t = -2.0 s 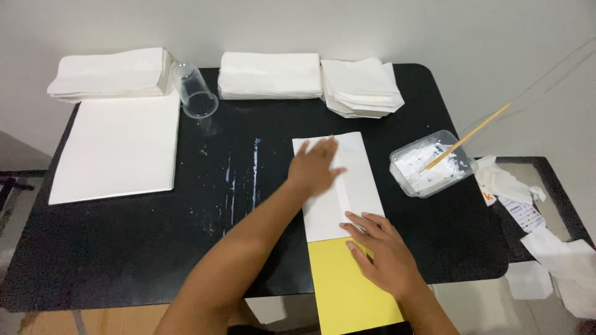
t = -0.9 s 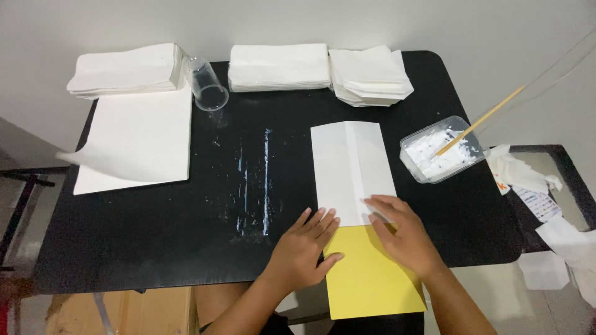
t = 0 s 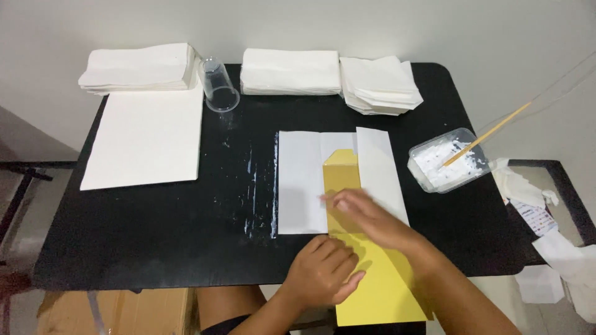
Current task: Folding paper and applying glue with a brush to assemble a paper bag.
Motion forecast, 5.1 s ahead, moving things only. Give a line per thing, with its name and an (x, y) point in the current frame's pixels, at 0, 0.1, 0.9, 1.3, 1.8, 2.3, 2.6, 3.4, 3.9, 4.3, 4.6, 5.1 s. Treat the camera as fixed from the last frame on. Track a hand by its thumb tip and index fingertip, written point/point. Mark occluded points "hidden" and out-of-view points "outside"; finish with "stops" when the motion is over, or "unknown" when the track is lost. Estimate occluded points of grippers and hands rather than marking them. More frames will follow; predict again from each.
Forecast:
wooden glue brush: (482, 137) (482, 137) (518, 116) (514, 134) (516, 144) (528, 147) (531, 147) (352, 148) (302, 159) (306, 153) (303, 160) (300, 152)
left hand: (364, 271)/(355, 258) (366, 266)/(358, 242) (357, 258)/(355, 240) (356, 258)/(354, 240) (356, 258)/(354, 240) (355, 259)/(354, 241) (355, 259)/(354, 241) (343, 258)/(328, 228) (341, 261)/(319, 225) (335, 258)/(324, 228) stops
right hand: (346, 200)/(337, 210) (394, 185)/(376, 177) (507, 115)/(502, 117) (501, 136)/(497, 141) (506, 141)/(502, 146) (520, 142)/(516, 147) (522, 143)/(520, 146) (351, 147)/(355, 147) (305, 164)/(305, 163) (307, 159)/(310, 157) (305, 165)/(306, 163) (301, 155)/(306, 153)

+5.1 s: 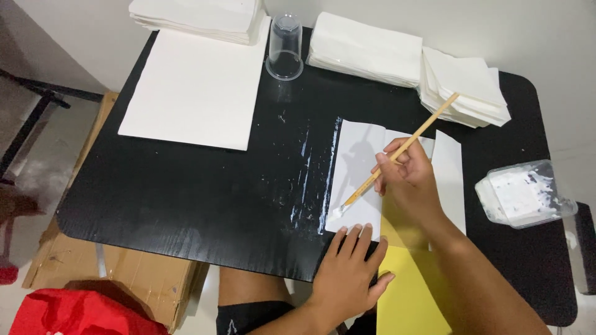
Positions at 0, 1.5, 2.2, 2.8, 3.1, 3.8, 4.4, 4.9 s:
wooden glue brush: (396, 154) (403, 148) (408, 133) outside outside (551, 138) (416, 112) (412, 120)
right hand: (381, 154)/(387, 154) (390, 146)/(392, 143) (392, 132)/(395, 131) outside outside (543, 126)/(570, 124) (393, 119)/(400, 111) (389, 126)/(397, 118)

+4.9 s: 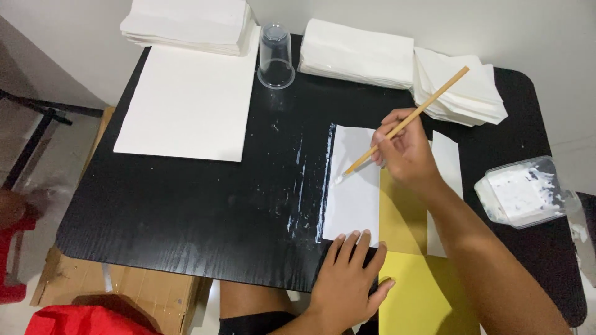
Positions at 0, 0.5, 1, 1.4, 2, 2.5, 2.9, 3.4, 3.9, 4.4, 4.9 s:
wooden glue brush: (402, 125) (400, 112) (411, 87) (406, 92) (404, 94) (450, 98) (506, 138) (438, 151) (394, 124) (408, 87) (392, 105)
left hand: (393, 282)/(383, 245) (394, 282)/(383, 245) (394, 283)/(383, 246) (393, 283)/(383, 246) (393, 283)/(383, 246) (400, 292)/(384, 248) (399, 296)/(385, 253) (397, 299)/(385, 255) (397, 293)/(385, 252) (395, 289)/(384, 248) (395, 288)/(384, 248)
right hand: (380, 131)/(387, 123) (380, 119)/(386, 110) (389, 91)/(396, 86) (384, 96)/(390, 93) (382, 97)/(390, 93) (423, 95)/(437, 94) (475, 133)/(493, 128) (419, 151)/(430, 141) (378, 124)/(387, 121) (389, 86)/(398, 85) (372, 111)/(381, 106)

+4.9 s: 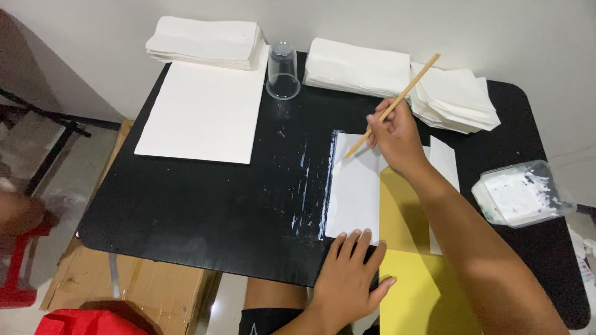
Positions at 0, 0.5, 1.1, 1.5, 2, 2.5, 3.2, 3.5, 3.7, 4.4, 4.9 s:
wooden glue brush: (389, 110) (382, 144) (399, 90) (477, 85) outside (566, 163) stops
left hand: (394, 280)/(384, 244) (395, 280)/(384, 243) (394, 279)/(383, 243) (395, 281)/(385, 242) (398, 280)/(389, 245) (398, 280)/(389, 244) (403, 278)/(395, 239) (383, 179)/(375, 148) (375, 146)/(363, 129) (361, 158)/(348, 126) (378, 174)/(346, 138)
right hand: (371, 116)/(379, 111) (363, 148)/(369, 143) (380, 96)/(389, 93) (456, 84)/(472, 79) (573, 161)/outside (460, 186)/(463, 163) (413, 194)/(416, 166) (418, 190)/(419, 166) (420, 190)/(420, 165) (423, 189)/(423, 164) (424, 189)/(426, 165)

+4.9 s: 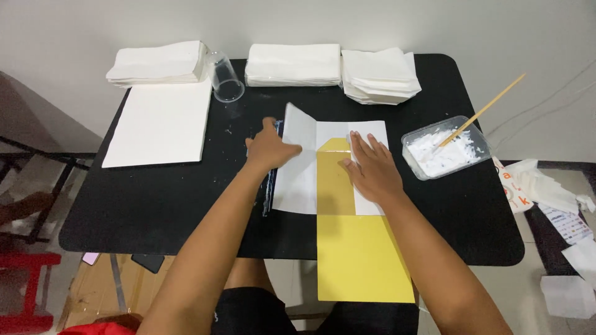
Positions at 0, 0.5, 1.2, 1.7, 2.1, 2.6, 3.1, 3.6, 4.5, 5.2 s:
white paper sheet (bag): (332, 167) (345, 166) (351, 168) (354, 167) stops
left hand: (301, 149)/(274, 123) (318, 160)/(278, 139) (336, 213)/(291, 173) (345, 212)/(322, 170) (355, 216)/(340, 173) (359, 208)/(357, 180) (359, 186)/(367, 164) (362, 167)/(359, 140) (374, 236)/(372, 200) (372, 165)/(364, 137)
right hand: (346, 156)/(352, 136) (352, 153)/(354, 133) (360, 150)/(357, 131) (373, 144)/(365, 126) (379, 145)/(369, 125) (383, 142)/(374, 122) (382, 142)/(376, 123) (378, 140)/(378, 122) (380, 138)/(381, 120) (387, 136)/(386, 120)

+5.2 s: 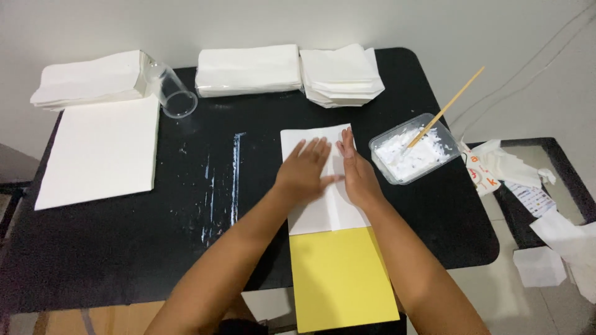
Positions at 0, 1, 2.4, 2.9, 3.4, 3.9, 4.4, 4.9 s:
white paper sheet (bag): (324, 179) (296, 197) (302, 191) (300, 194) (302, 187) (301, 187) (301, 191) (299, 193)
yellow cardboard template: (340, 277) (340, 277) (312, 294) (323, 291) (315, 285) stops
left hand: (340, 177)/(330, 147) (293, 285)/(292, 248) (316, 187)/(316, 161) (305, 214)/(300, 205) (282, 175)/(268, 161) (280, 170)/(269, 157) (280, 170)/(281, 154) (289, 176)/(297, 166)
right hand: (350, 150)/(349, 130) (302, 172)/(305, 142) (316, 166)/(316, 150) (317, 164)/(318, 155) (316, 166)/(323, 155) (316, 164)/(322, 155) (314, 164)/(317, 152) (314, 171)/(304, 159)

